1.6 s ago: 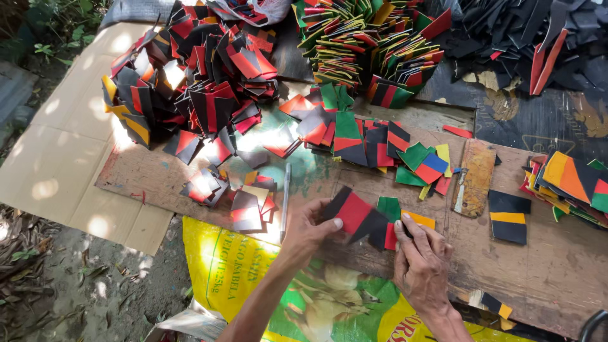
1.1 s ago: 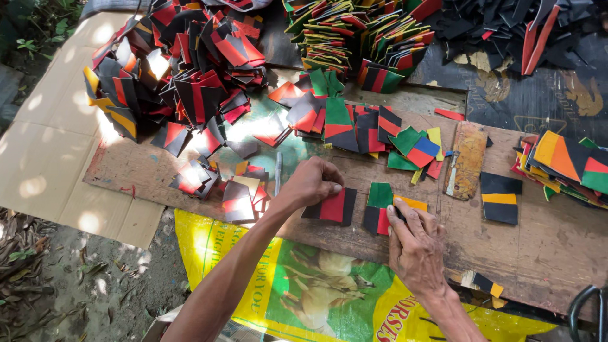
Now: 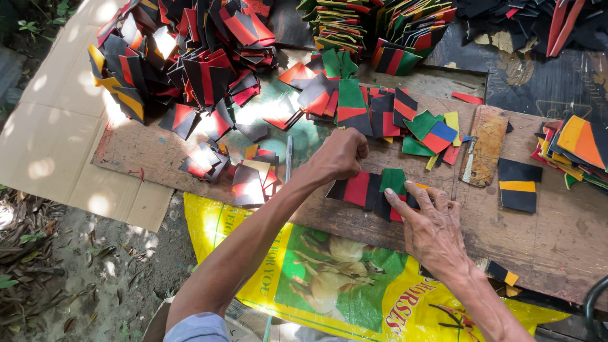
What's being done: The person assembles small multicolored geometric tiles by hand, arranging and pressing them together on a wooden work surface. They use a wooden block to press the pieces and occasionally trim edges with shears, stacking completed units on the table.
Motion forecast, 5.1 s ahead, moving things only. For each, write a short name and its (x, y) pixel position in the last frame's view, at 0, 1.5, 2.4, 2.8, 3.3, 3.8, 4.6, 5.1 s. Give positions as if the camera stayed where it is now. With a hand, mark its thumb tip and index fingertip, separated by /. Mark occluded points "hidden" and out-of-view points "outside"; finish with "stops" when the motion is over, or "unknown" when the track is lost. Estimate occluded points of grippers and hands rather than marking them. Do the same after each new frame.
red and black striped tile: (357, 189) (359, 196) (355, 192) (359, 192) (366, 201) (382, 224) (359, 190) (367, 191)
black tapered tile strip: (337, 189) hidden (336, 192) (336, 189) (335, 198) (316, 179) (280, 142) (280, 142)
left hand: (354, 165)/(360, 158) (360, 164)/(361, 156) (338, 175)/(337, 166) (339, 182)/(337, 171) (340, 189)/(342, 185) (361, 213)/(363, 208) (350, 188)/(352, 183) (355, 189)/(352, 188)
right hand: (409, 222)/(390, 194) (405, 225)/(378, 192) (405, 228)/(380, 194) (408, 219)/(404, 185) (417, 205)/(417, 183) (392, 191)/(389, 187) (401, 201)/(402, 187) (389, 211)/(388, 194)

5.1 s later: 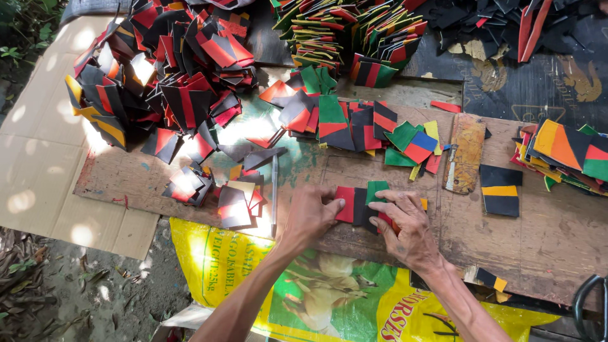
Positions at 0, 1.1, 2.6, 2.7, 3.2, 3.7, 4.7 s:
red and black striped tile: (349, 205) (340, 207) (365, 218) stops
worn yellow-brown wooden block: (465, 154) (465, 154) (487, 155) (515, 155) (387, 204) (381, 212) (374, 214)
left hand: (340, 201)/(337, 200) (329, 193)/(322, 190) (343, 242)/(341, 243) (345, 233)/(344, 227) (348, 190)/(352, 186) (339, 200)/(338, 199) (330, 198)/(325, 197)
right hand: (374, 222)/(371, 205) (383, 217)/(377, 197) (495, 149)/(500, 141) (519, 162)/(523, 148) (438, 210)/(439, 191) (426, 217)/(429, 203) (420, 230)/(419, 212)

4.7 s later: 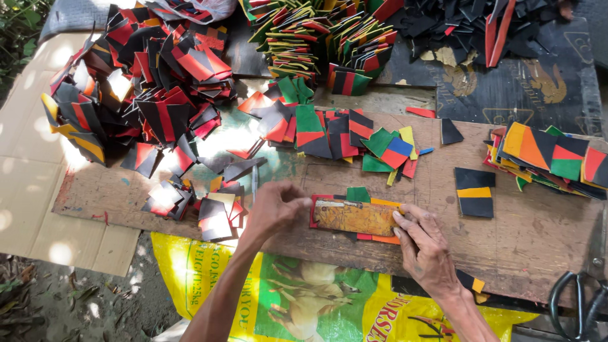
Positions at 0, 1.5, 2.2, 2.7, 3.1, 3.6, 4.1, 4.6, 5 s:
left hand: (311, 203)/(306, 201) (310, 209)/(305, 202) (310, 209)/(305, 201) (310, 208)/(306, 201) (311, 208)/(306, 201) (311, 209)/(307, 202) (312, 209)/(307, 202) (310, 201)/(307, 198) (340, 217)/(346, 207)
right hand: (399, 231)/(397, 212) (394, 232)/(394, 213) (394, 231)/(391, 211) (396, 232)/(382, 211) (402, 236)/(378, 214) stops

